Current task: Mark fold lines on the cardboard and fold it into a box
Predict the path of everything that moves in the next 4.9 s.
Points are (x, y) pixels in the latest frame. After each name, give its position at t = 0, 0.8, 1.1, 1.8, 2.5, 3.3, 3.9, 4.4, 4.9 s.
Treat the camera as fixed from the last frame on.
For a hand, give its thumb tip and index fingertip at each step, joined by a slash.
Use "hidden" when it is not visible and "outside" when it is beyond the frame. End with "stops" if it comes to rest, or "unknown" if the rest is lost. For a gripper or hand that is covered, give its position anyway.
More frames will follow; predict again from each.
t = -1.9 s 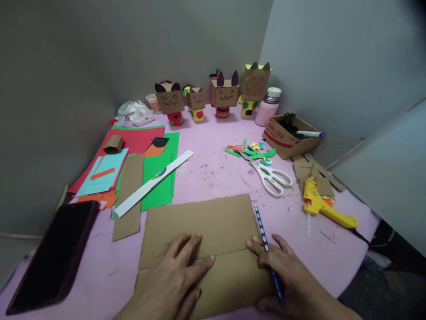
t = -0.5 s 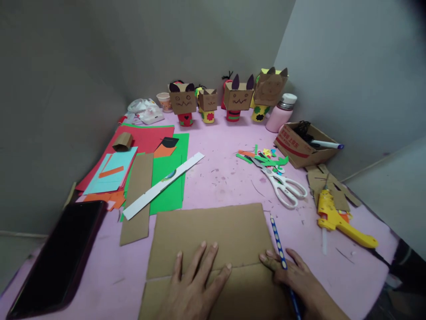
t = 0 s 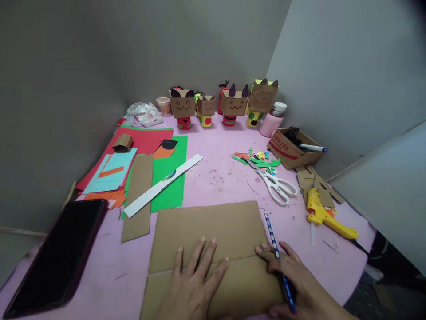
blue patterned pencil: (279, 260) (272, 289) (267, 286) (266, 287) (269, 290) (232, 296) (230, 297) (275, 270) (272, 273)
left hand: (217, 317)/(229, 263) (215, 317)/(229, 262) (216, 319)/(229, 262) (218, 318)/(230, 261) outside/(230, 261) (209, 302)/(212, 245) (216, 308)/(211, 245) outside/(212, 245) (175, 271)/(181, 239)
right hand: (270, 306)/(266, 276) (266, 281)/(264, 295) (260, 280)/(262, 297) (260, 279)/(263, 298) (261, 281)/(263, 298) (225, 294)/(226, 309) (220, 295)/(221, 305) (257, 290)/(258, 255) (258, 291)/(255, 256)

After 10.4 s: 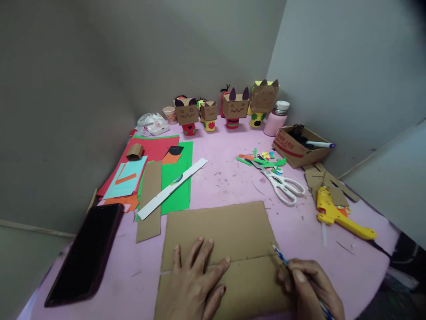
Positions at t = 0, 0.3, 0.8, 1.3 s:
blue patterned pencil: hidden (269, 291) (263, 280) (308, 263)

